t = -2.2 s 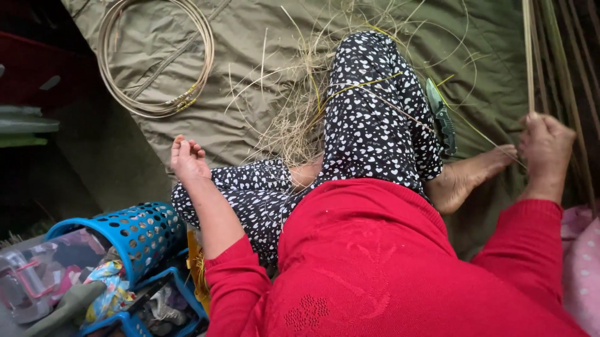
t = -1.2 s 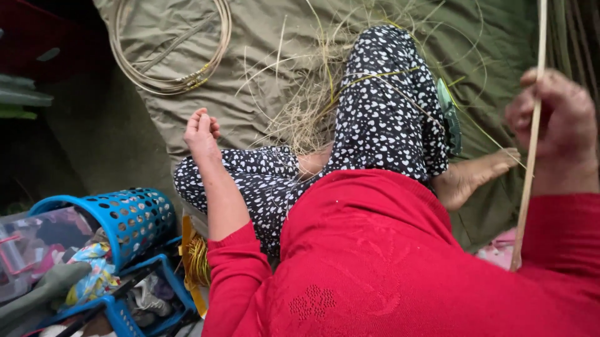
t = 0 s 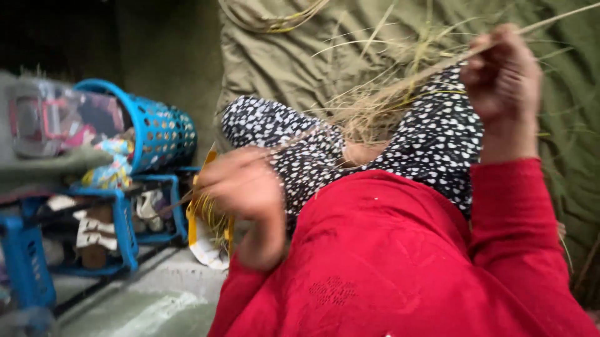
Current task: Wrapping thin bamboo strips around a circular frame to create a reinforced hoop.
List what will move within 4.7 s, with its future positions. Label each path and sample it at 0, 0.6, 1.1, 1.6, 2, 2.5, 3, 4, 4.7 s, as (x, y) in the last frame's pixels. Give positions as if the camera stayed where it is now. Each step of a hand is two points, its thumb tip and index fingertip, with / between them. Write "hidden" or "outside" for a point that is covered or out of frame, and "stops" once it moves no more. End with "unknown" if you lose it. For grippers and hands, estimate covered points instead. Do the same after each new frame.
long flat bamboo strip: (398, 86) (349, 110) (300, 146) (332, 150) (319, 156) (321, 149) (310, 138) (315, 155) (349, 114)
left hand: (222, 170)/(205, 176) (99, 207)/(88, 205) (26, 170)/(20, 141) (212, 98)/(224, 103) (286, 92)/(281, 99) (314, 105)/(299, 105) (312, 111)/(310, 122) (306, 149)/(295, 128) (95, 169)/(103, 152)
right hand: (507, 30)/(501, 37) (573, 13)/(576, 15) unknown

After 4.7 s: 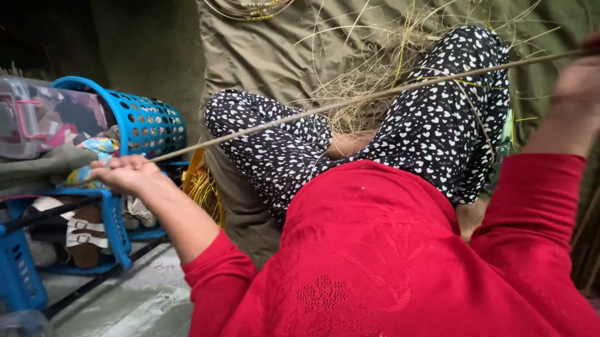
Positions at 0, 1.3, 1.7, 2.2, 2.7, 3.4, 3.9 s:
long flat bamboo strip: (347, 103) (428, 94) (460, 91) (474, 99) (475, 93) (470, 84) (456, 89)
left hand: (85, 178)/(91, 159) (293, 176)/(296, 169) (361, 166)/(366, 167) (385, 156)/(397, 151) (389, 159)/(400, 155) (379, 165)/(385, 167) (338, 188)/(344, 186)
right hand: outside outside/(541, 1) (491, 51)/(565, 11) (385, 164)/(443, 107) (378, 162)/(444, 107) (399, 159)/(443, 95) (410, 131)/(416, 95)

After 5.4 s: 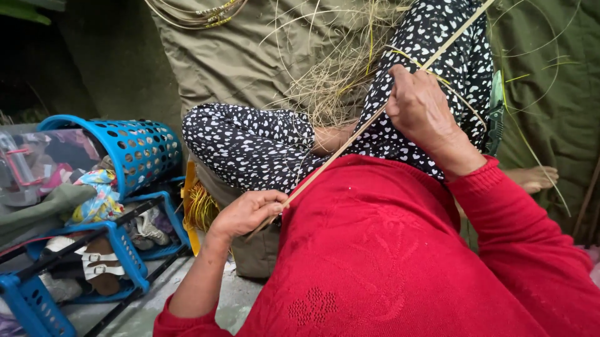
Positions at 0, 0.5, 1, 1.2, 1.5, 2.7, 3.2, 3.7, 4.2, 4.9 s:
long flat bamboo strip: (398, 97) (393, 99) (403, 86) (396, 101) (385, 113) (370, 123) (366, 124) (370, 122) (372, 116) (292, 69)
left hand: (278, 209)/(290, 208) (291, 205)/(291, 208) (353, 132)/(361, 124) (317, 168)/(323, 162) (290, 196)/(300, 192) (272, 197)/(278, 190) (272, 193)/(278, 186) (271, 193)/(277, 186) (247, 184)/(254, 181) (267, 156)/(273, 149)
right hand: (400, 91)/(392, 77) (394, 100)/(461, 7) (406, 93)/(460, 12) (437, 69)/(449, 40) (398, 102)/(404, 72) (428, 80)/(438, 45) (425, 75)/(479, 14) (430, 89)/(501, 7) outside/(580, 2) (596, 75)/(591, 75)

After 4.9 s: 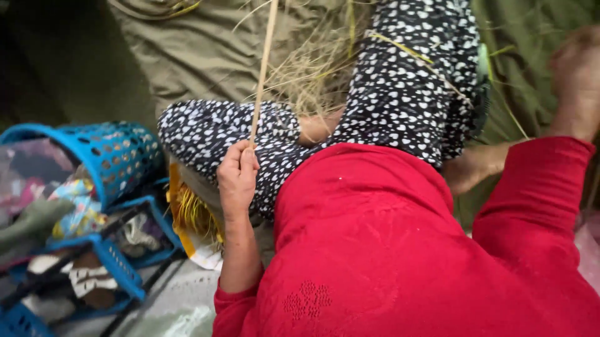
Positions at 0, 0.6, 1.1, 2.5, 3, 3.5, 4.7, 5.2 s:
long flat bamboo strip: (265, 61) (264, 70) (250, 74) (290, 114) (301, 111) (284, 99) (305, 103) (270, 87)
knife with black handle: (483, 82) (483, 82) (455, 79) (253, 151) (305, 89) (373, 45) (327, 69) (308, 95)
left hand: (249, 153)/(254, 146) (263, 148)/(266, 136) (256, 144)/(258, 133) (269, 169)/(274, 155) (247, 202)/(249, 190) (228, 202)/(232, 191) (228, 216)/(234, 204) (213, 214)/(217, 203)
right hand: (574, 41)/(569, 42) (490, 94)/(496, 90) (469, 91)/(474, 70) (311, 95)/(305, 100) (366, 20)/(347, 17) (453, 41)/outside outside unknown

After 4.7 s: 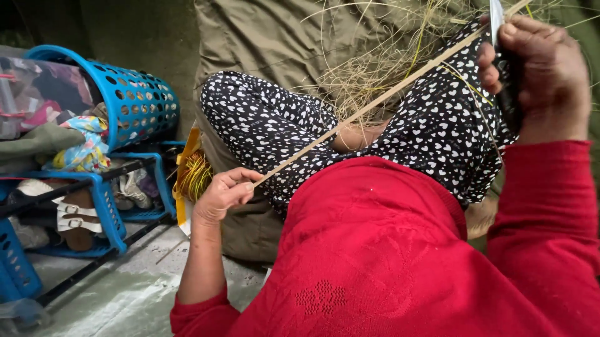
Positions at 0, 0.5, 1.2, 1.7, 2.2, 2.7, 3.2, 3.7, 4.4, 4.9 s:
long flat bamboo strip: (375, 103) (334, 78) (352, 113) (360, 104) (355, 108) (338, 119) (337, 115) (368, 106) (353, 108) (386, 93)
knife with black handle: (505, 66) (460, 87) (411, 110) (480, 71) (552, 62) (408, 110) (539, 62) (418, 113) (559, 56) (389, 131)
left hand: (253, 187)/(262, 178) (236, 180)/(243, 172) (298, 153)/(304, 148) (269, 167)/(272, 158) (242, 168)/(245, 159) (296, 148)/(301, 144) (260, 158)/(264, 153) (295, 161)/(307, 148) (262, 163)/(273, 150) (293, 152)/(305, 140)

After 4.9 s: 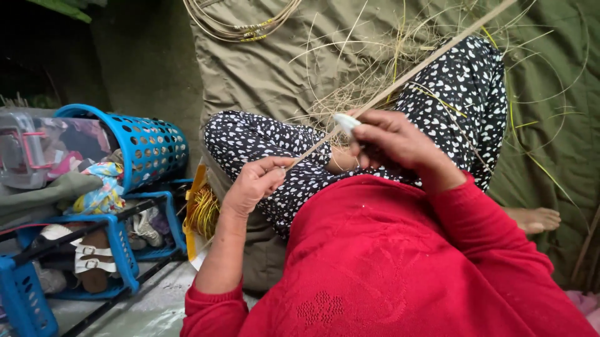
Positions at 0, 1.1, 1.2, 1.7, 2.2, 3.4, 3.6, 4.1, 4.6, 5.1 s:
long flat bamboo strip: (361, 111) (339, 127) (334, 133) (296, 149) hidden (356, 102) (350, 114) (353, 124) (366, 122) (369, 109)
knife with black handle: (367, 145) (403, 126) (418, 119) (491, 85) (446, 107) (359, 143) (353, 151) (395, 126) (479, 89) (374, 146)
left hand: (282, 173)/(293, 160) (272, 178)/(281, 165) (269, 179)/(279, 166) (237, 180)/(245, 167) outside (325, 141)/(328, 139) (325, 144)/(329, 144) (303, 174)/(309, 173) (259, 190)/(267, 187) (328, 145)/(336, 140)
right hand: (359, 130)/(343, 119) (397, 102)/(385, 93) (412, 91)/(403, 92) (518, 40)/(507, 45) (454, 70)/(445, 65) (348, 126)/(342, 124) (343, 135)/(336, 138) (387, 102)/(381, 103) (474, 56)/(461, 52) (368, 123)/(361, 118)

